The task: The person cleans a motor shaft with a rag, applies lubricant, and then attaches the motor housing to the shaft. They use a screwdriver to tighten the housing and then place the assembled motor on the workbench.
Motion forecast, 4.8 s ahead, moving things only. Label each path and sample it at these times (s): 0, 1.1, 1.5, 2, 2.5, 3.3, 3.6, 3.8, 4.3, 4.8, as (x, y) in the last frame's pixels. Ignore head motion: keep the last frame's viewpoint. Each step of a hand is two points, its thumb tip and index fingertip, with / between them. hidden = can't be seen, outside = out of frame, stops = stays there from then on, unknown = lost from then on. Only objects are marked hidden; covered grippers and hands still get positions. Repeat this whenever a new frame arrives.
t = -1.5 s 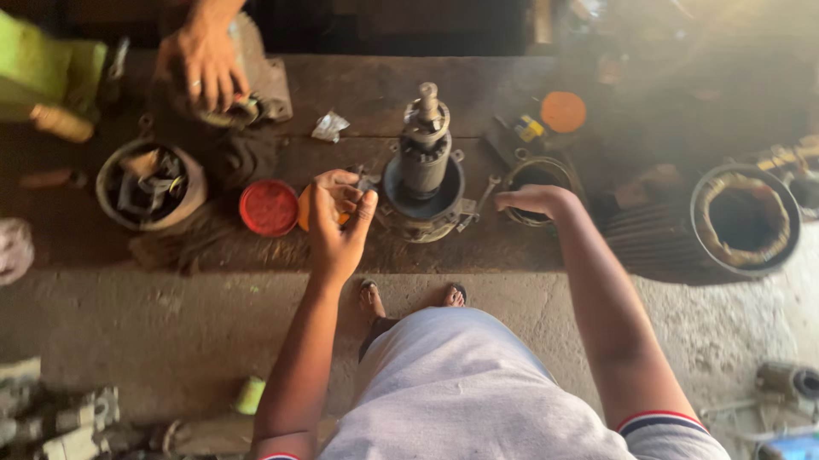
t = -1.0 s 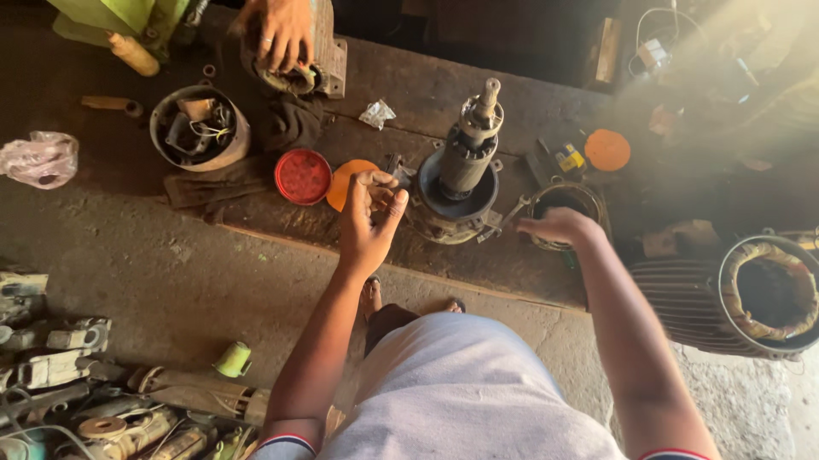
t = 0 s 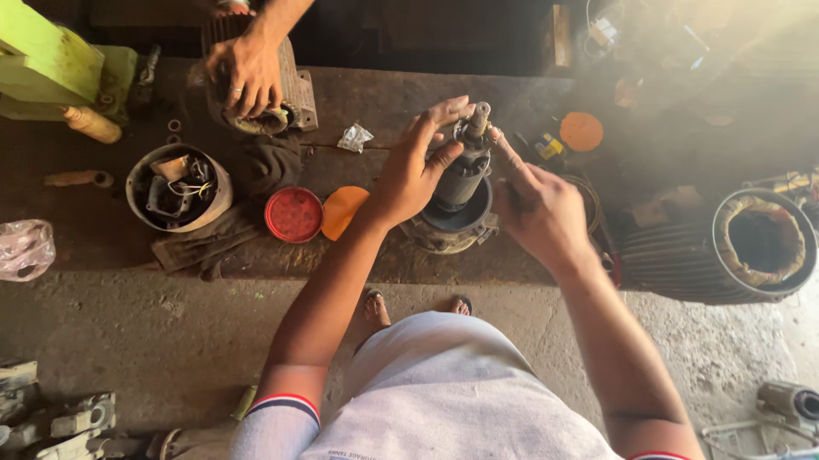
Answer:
left hand: (462, 146)/(464, 98) (462, 158)/(453, 94) (480, 161)/(455, 98) (474, 160)/(452, 97) (452, 152)/(432, 101) (398, 183)/(378, 157) (413, 170)/(397, 135) (443, 152)/(428, 96) (461, 148)/(459, 84) (475, 159)/(456, 84)
right hand: (499, 187)/(496, 130) (506, 181)/(527, 112) (504, 179)/(509, 107) (477, 187)/(498, 115) (567, 191)/(576, 164) (508, 200)/(533, 199) (549, 187)/(531, 166) (527, 174)/(502, 135) (509, 172)/(506, 115) (501, 175)/(505, 107)

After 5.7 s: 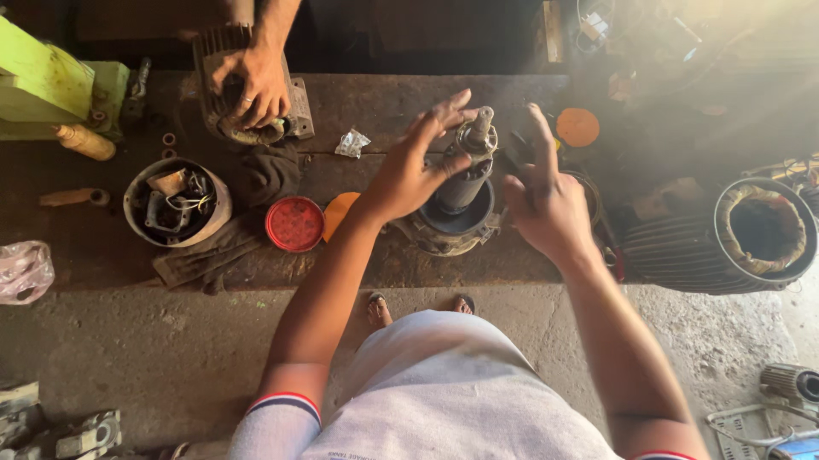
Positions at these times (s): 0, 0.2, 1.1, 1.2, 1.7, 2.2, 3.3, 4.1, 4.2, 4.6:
red plastic lid: (294, 224) (294, 224) (294, 224) (294, 224) (294, 224) (267, 218) (532, 201) (484, 118) (471, 119) (447, 117)
grease tub with yellow label: (580, 197) (580, 197) (580, 197) (580, 197) (580, 197) (580, 197) (556, 209) (478, 138) (468, 137) (428, 135)
left hand: (477, 166)/(466, 94) (481, 164)/(458, 100) (478, 169)/(457, 99) (476, 165)/(461, 97) (269, 173)/(252, 155) (260, 231)/(239, 243) (509, 202)/(499, 177) (495, 246)/(492, 202) (453, 263)/(453, 239) (268, 216)/(237, 207)
right hand: (497, 183)/(520, 111) (489, 199)/(513, 128) (495, 192)/(529, 126) (481, 201)/(515, 133) (488, 201)/(490, 152) (556, 237)/(571, 200) (549, 237)/(574, 206) (506, 129)/(512, 112) (491, 122)/(500, 106) (513, 141)/(521, 128)

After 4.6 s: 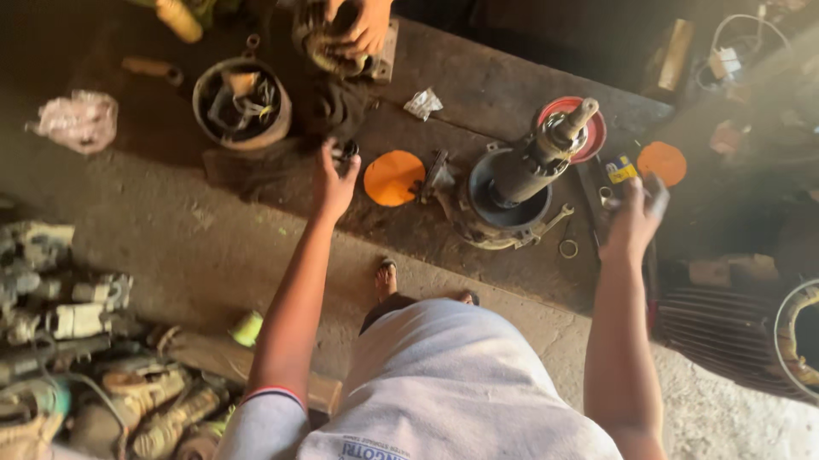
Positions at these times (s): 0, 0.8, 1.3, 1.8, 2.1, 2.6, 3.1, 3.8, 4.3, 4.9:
dirty brown rag: (299, 153) (352, 133) (342, 137) (370, 125) (353, 137) (387, 131) (375, 154) (336, 126) stops
thin bearing seal ring: (568, 248) (568, 248) (568, 248) (568, 248) (568, 248) (568, 248) (568, 248) (578, 229) (589, 207) (537, 100)
left hand: (356, 155)/(330, 135) (339, 132)/(327, 109) (326, 135)/(340, 118) (341, 139)/(362, 135) (326, 139)/(359, 132) (357, 127)/(386, 122) (352, 124)/(322, 111) (385, 176)/(373, 151) (395, 166)/(388, 134) (479, 119)/(484, 83)
right hand: (635, 177)/(649, 166) (344, 172)/(335, 148) (337, 197)/(340, 165) (357, 183)/(356, 158) (350, 190)/(342, 165) (383, 190)/(369, 158) (554, 271)/(557, 252) (555, 247)/(572, 222) (601, 210)/(603, 189) (551, 121)/(547, 105)

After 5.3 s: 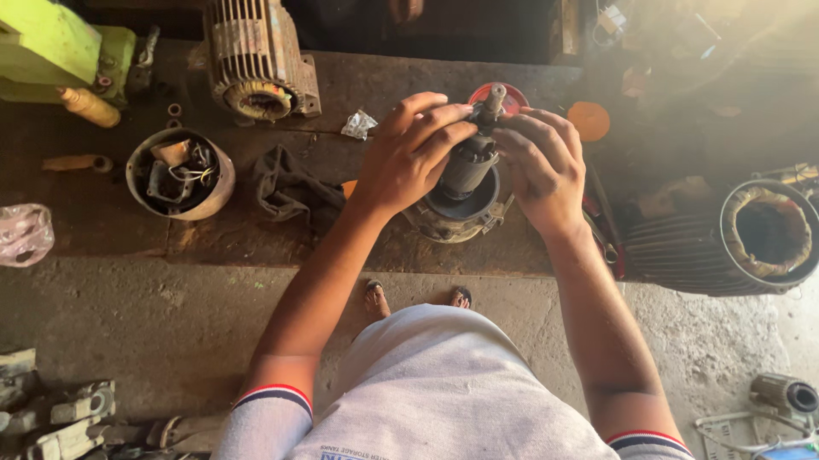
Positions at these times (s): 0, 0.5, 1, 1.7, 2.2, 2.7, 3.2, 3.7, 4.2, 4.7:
dirty brown rag: (289, 189) (289, 189) (289, 189) (289, 189) (289, 189) (293, 204) (294, 204) (535, 210) (627, 169) (431, 96)
left hand: (454, 139)/(472, 123) (475, 155)/(471, 126) (466, 142)/(473, 132) (475, 114)/(473, 97) (492, 116)/(496, 78) (321, 219)/(286, 194) (237, 226)/(234, 199) (529, 253)/(521, 196) (608, 266)/(612, 221) (370, 263)/(366, 245)
right hand: (502, 147)/(499, 131) (490, 146)/(500, 132) (498, 149)/(500, 141) (493, 149)/(500, 122) (485, 148)/(495, 131) (520, 208)/(533, 184) (402, 254)/(392, 215) (535, 244)/(520, 213) (607, 177)/(587, 152) (421, 120)/(427, 102)

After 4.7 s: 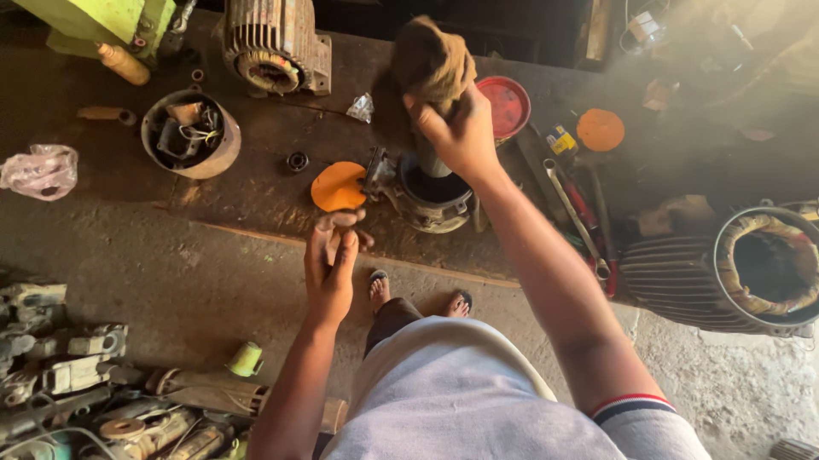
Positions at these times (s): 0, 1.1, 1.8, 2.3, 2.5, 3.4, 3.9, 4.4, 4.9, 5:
red plastic lid: (500, 107) (500, 107) (500, 107) (500, 107) (500, 107) (551, 132) (467, 208) (272, 121) (220, 128) (220, 128)
grease tub with yellow label: (496, 128) (496, 128) (496, 128) (496, 128) (496, 128) (549, 148) (492, 216) (292, 139) (247, 151) (247, 151)
dirty brown rag: (424, 77) (503, 147) (597, 236) (635, 225) (645, 235) (657, 312) (680, 285) (673, 269) (570, 283) (564, 276)
left hand: (352, 236)/(351, 220) (339, 191)/(346, 188) (580, 250)/(582, 257) (621, 248)/(627, 244) (589, 238)/(597, 227) (524, 138)/(514, 135) (414, 229)/(427, 215) (268, 146)/(275, 142) (292, 181)/(308, 187) (369, 218)/(382, 219)
right hand: (414, 101)/(423, 84) (482, 160)/(482, 133) (653, 303)/(646, 261) (622, 276)/(624, 249) (609, 259)/(617, 239) (638, 316)/(641, 300) (675, 290)/(679, 281) (695, 297)/(707, 271) (603, 294)/(606, 273) (598, 288)/(594, 260)

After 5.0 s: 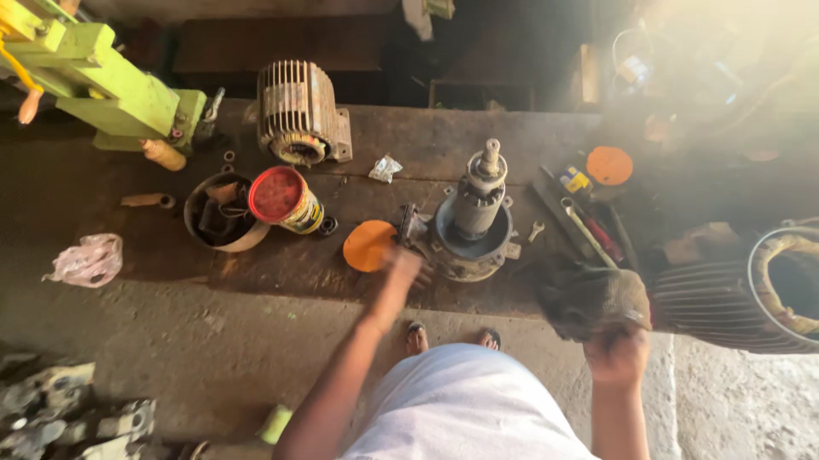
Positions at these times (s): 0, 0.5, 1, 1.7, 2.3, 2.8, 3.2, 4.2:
dirty brown rag: (595, 300) (582, 269) (559, 296) (512, 190) (533, 199) (524, 196) (508, 206) (510, 189)
left hand: (404, 265)/(415, 265) (567, 275)/(570, 230) (536, 260)/(550, 245) (443, 271)/(455, 268) (389, 266)/(397, 264) (362, 260)/(368, 258) (375, 265)/(381, 264) (396, 267)/(401, 264)
right hand: (628, 310)/(619, 283) (586, 318)/(578, 259) (553, 300)/(557, 249) (527, 175)/(527, 182) (582, 160)/(574, 153) (502, 186)/(526, 156) (471, 178)/(487, 163) (490, 172)/(488, 141)

